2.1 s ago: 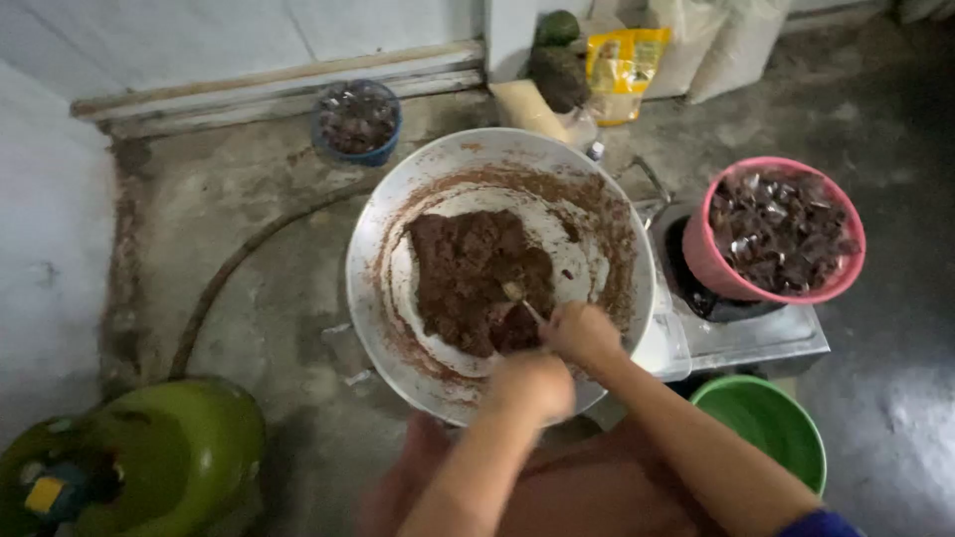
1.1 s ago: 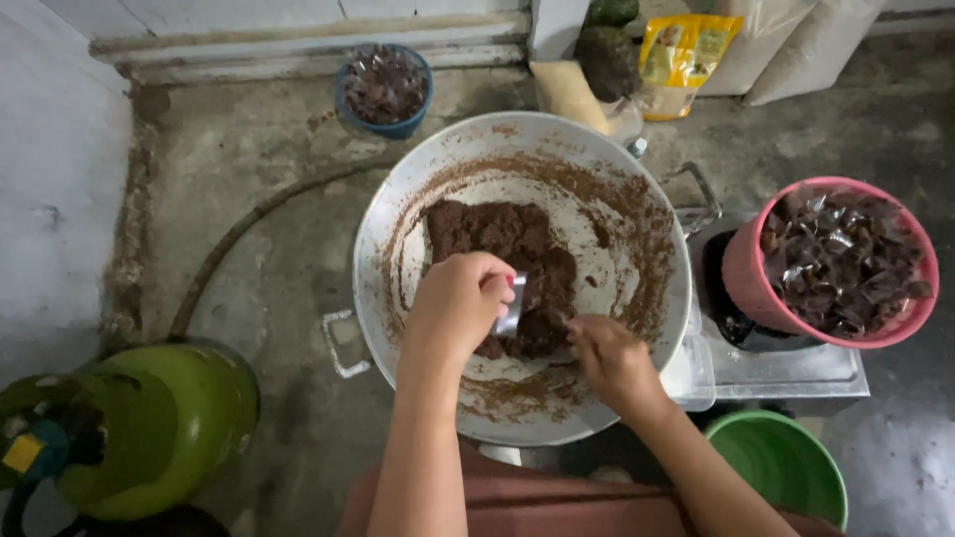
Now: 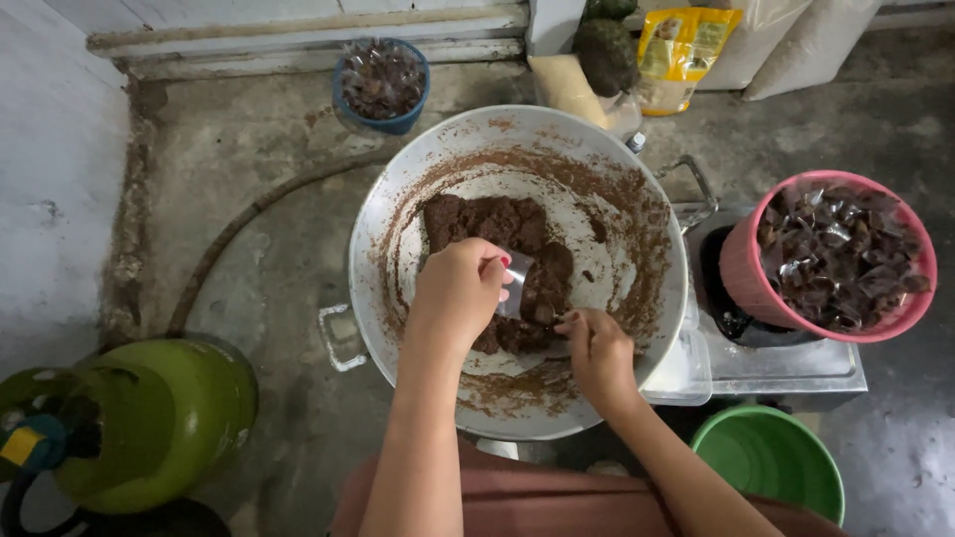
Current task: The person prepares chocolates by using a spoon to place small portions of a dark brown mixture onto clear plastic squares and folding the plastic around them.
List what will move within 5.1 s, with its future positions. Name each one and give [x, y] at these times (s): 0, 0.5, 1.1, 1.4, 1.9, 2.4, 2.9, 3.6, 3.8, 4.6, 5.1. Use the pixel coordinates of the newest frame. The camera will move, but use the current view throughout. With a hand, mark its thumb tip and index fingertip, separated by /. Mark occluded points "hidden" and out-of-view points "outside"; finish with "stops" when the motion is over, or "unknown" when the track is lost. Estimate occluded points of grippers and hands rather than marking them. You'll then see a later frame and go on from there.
metal spoon: [555, 318] [582, 309] [583, 320] [565, 331] [576, 324] [575, 311] [632, 289] [611, 308] [612, 308] [640, 304] [655, 302]
clear plastic wrapper square: [513, 283] [496, 275] [504, 280] [506, 283] [504, 281] [497, 273] [507, 266] [554, 266] stops
left hand: [502, 268]/[509, 266] [487, 262]/[497, 260] [494, 265]/[503, 261] [498, 271]/[508, 270] [493, 268]/[504, 266] [479, 261]/[497, 255] [487, 256]/[506, 248] [540, 253]/[560, 249] [541, 256]/[554, 257] [536, 258]/[540, 246] [546, 255]/[563, 252]
right hand: [577, 314]/[568, 317] [619, 286]/[603, 308] [603, 310]/[602, 311] [576, 320]/[574, 326] [592, 309]/[587, 313] [621, 295]/[599, 306] [726, 282]/[691, 293] [665, 362]/[639, 353] [655, 370]/[637, 350] [726, 349]/[688, 346] [752, 328]/[712, 336]

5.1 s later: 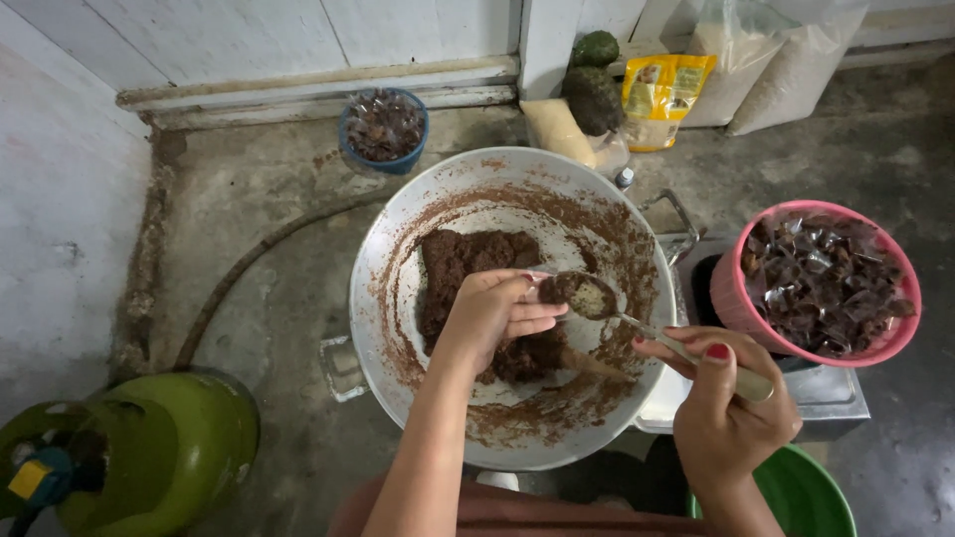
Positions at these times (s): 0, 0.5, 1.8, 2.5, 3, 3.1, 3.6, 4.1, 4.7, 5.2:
metal spoon: [633, 322] [622, 323] [602, 320] [586, 326] [544, 482] [512, 532] [452, 445] [426, 382] [435, 356] [464, 359]
clear plastic wrapper square: [543, 294] [547, 294] [549, 287] [536, 293] [483, 383] [461, 394] [428, 350] [411, 335] [407, 323] [406, 325]
left hand: [534, 281]/[551, 279] [536, 281]/[556, 280] [535, 279]/[553, 279] [520, 286]/[542, 281] [443, 381]/[471, 361] [416, 397]/[446, 376] [387, 355]/[411, 336] [381, 338]/[405, 336] [376, 323]/[390, 340] [372, 320]/[400, 310]
right hand: [721, 344]/[688, 353] [673, 366]/[661, 361] [641, 378]/[634, 367] [637, 387]/[624, 375] outside/[611, 533] outside [513, 534]/[505, 516] [478, 459]/[469, 440] [503, 411]/[490, 413] [531, 430]/[517, 415]

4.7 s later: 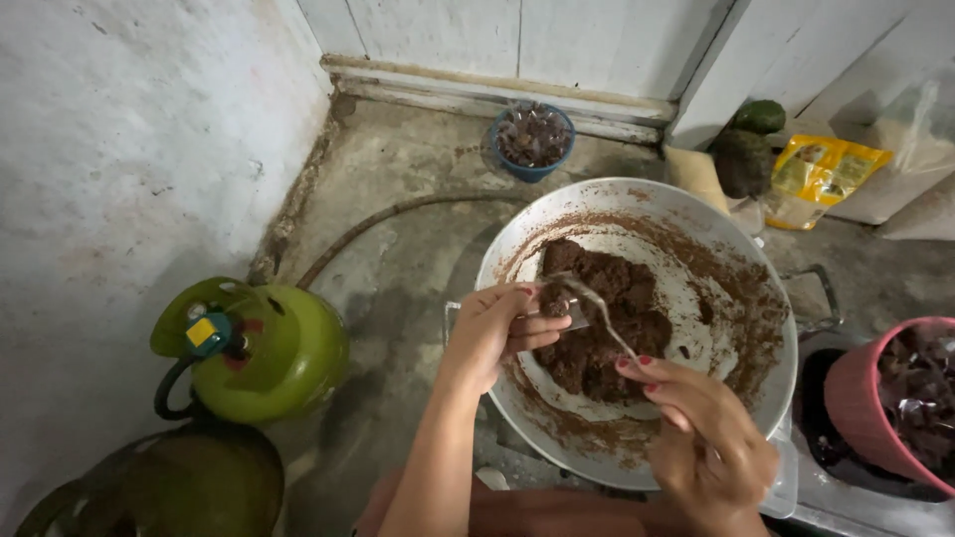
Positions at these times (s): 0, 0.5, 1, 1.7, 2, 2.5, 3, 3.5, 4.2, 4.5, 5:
metal spoon: [612, 331] [635, 342] [625, 353] [632, 353] [600, 356] [545, 371] [560, 370] [575, 367] [579, 357] [585, 355] [623, 331]
clear plastic wrapper square: [557, 304] [554, 306] [558, 311] [553, 312] [533, 323] [488, 340] [505, 336] [513, 335] [527, 332] [530, 331] [532, 321]
left hand: [528, 296]/[540, 314] [527, 292]/[551, 292] [536, 299]/[562, 301] [529, 303]/[553, 307] [515, 308]/[536, 319] [480, 314]/[497, 333] [498, 314]/[514, 331] [506, 309]/[523, 331] [517, 308]/[535, 328] [520, 306]/[539, 325] [518, 305]/[543, 312]
right hand: [667, 395]/[650, 395] [689, 420]/[672, 405] [673, 424]/[660, 413] [691, 427]/[671, 416] [661, 429]/[646, 421] [602, 437]/[591, 431] [614, 434]/[604, 425] [634, 434]/[624, 432] [628, 411]/[617, 404] [641, 404]/[623, 406] [659, 347]/[641, 351]

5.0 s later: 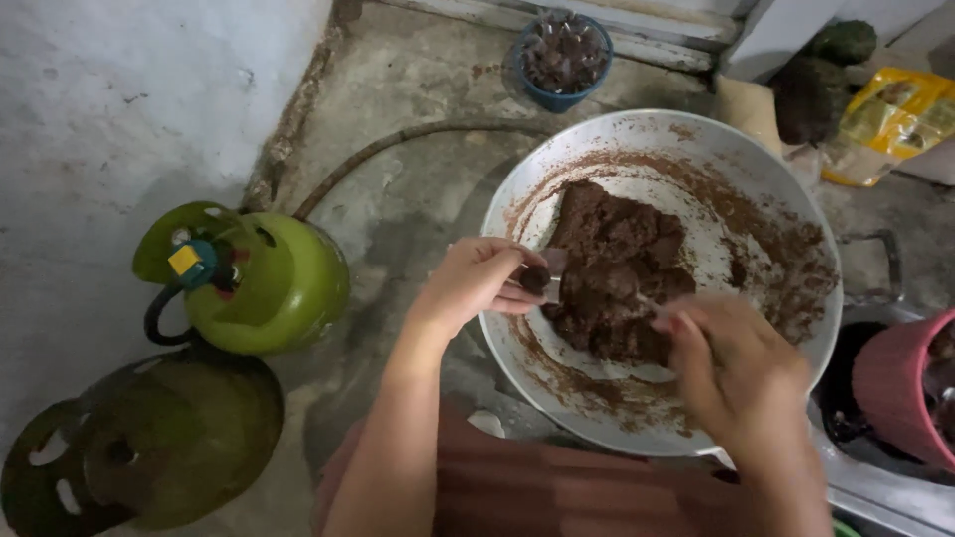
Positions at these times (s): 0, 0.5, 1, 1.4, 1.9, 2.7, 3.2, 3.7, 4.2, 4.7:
metal spoon: [648, 303] [595, 331] [546, 358] stops
clear plastic wrapper square: [540, 277] [580, 289] [576, 291] [586, 279] [599, 301] [604, 302] [603, 299] [616, 302] [620, 313] [615, 318]
left hand: [526, 259]/[554, 268] [567, 268]/[589, 274] [561, 276]/[584, 278] [566, 263]/[586, 261] [591, 290]/[617, 289] [602, 320]/[599, 267] [607, 316]/[593, 260] [605, 325]/[609, 248] [616, 324]/[623, 295] [608, 324]/[615, 303]
right hand: [686, 322]/[663, 323] [554, 344]/[555, 342] [576, 328]/[580, 302] [606, 316]/[624, 293] [617, 297]/[622, 294] [603, 326]/[612, 292] [611, 306]/[611, 287] [633, 288]/[626, 285] [629, 307]/[625, 299] [621, 317]/[624, 306]

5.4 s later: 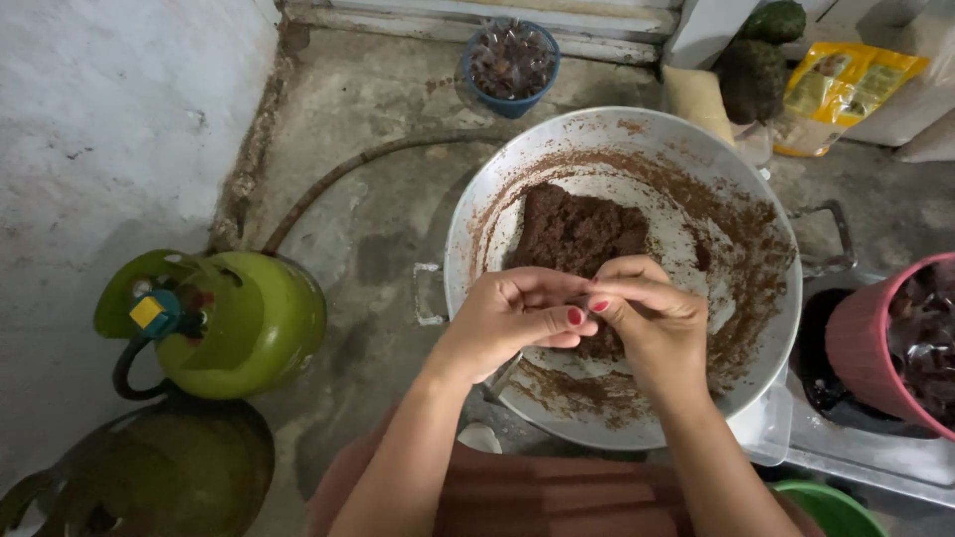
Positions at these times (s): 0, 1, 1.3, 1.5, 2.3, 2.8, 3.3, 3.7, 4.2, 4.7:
clear plastic wrapper square: [586, 307] [591, 287] [581, 286] [584, 291] [588, 292] [577, 287] [573, 292] [575, 290] stops
left hand: [581, 321]/[590, 294] [580, 302]/[579, 277] [580, 304]/[578, 275] [580, 309]/[582, 274] [578, 303]/[582, 279] [575, 299]/[578, 275] [575, 304]/[579, 271] [574, 303]/[578, 280] [570, 297]/[576, 276] [579, 303]/[583, 280]
right hand: [588, 297]/[590, 279] [596, 298]/[607, 277] [582, 301]/[591, 283] [589, 311]/[602, 277] [595, 302]/[610, 265] [578, 308]/[592, 285] [583, 311]/[594, 284] [571, 305]/[585, 286] [585, 300]/[592, 271] [584, 304]/[595, 284]

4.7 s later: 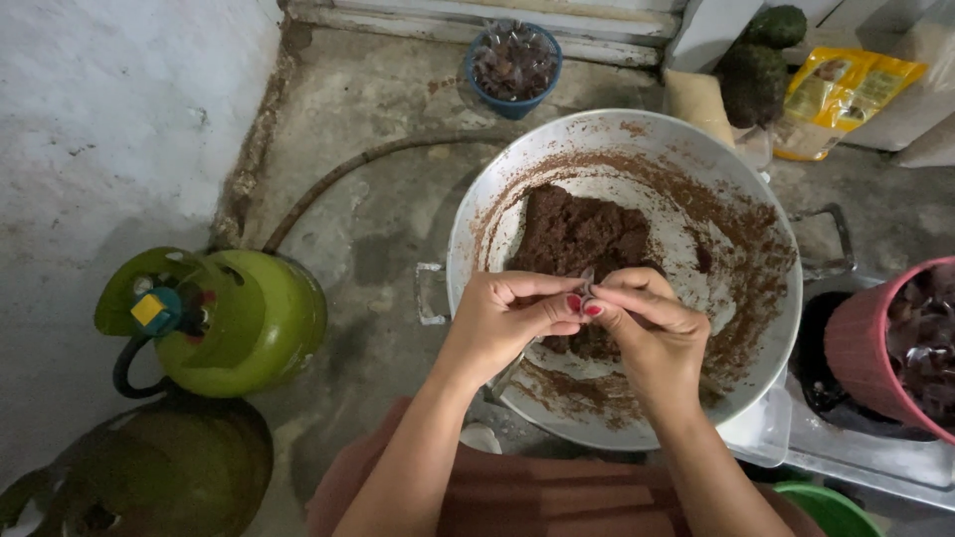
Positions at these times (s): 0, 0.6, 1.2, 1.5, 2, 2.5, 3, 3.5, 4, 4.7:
clear plastic wrapper square: [585, 291] [586, 293] [581, 292] [581, 294] [577, 293] [581, 295] [582, 292] [613, 327] outside outside
left hand: [584, 304]/[588, 281] [586, 309]/[583, 281] [578, 300]/[585, 278] [578, 301]/[583, 280] [577, 298]/[580, 276] [579, 299]/[587, 278] [577, 306]/[581, 279] [610, 362]/[609, 299] outside outside
right hand: [588, 305]/[599, 286] [583, 308]/[596, 288] [584, 301]/[595, 279] [582, 302]/[590, 283] [580, 305]/[589, 283] [581, 305]/[589, 285] [592, 303]/[599, 285] [618, 331]/[620, 314] outside/[796, 530] outside

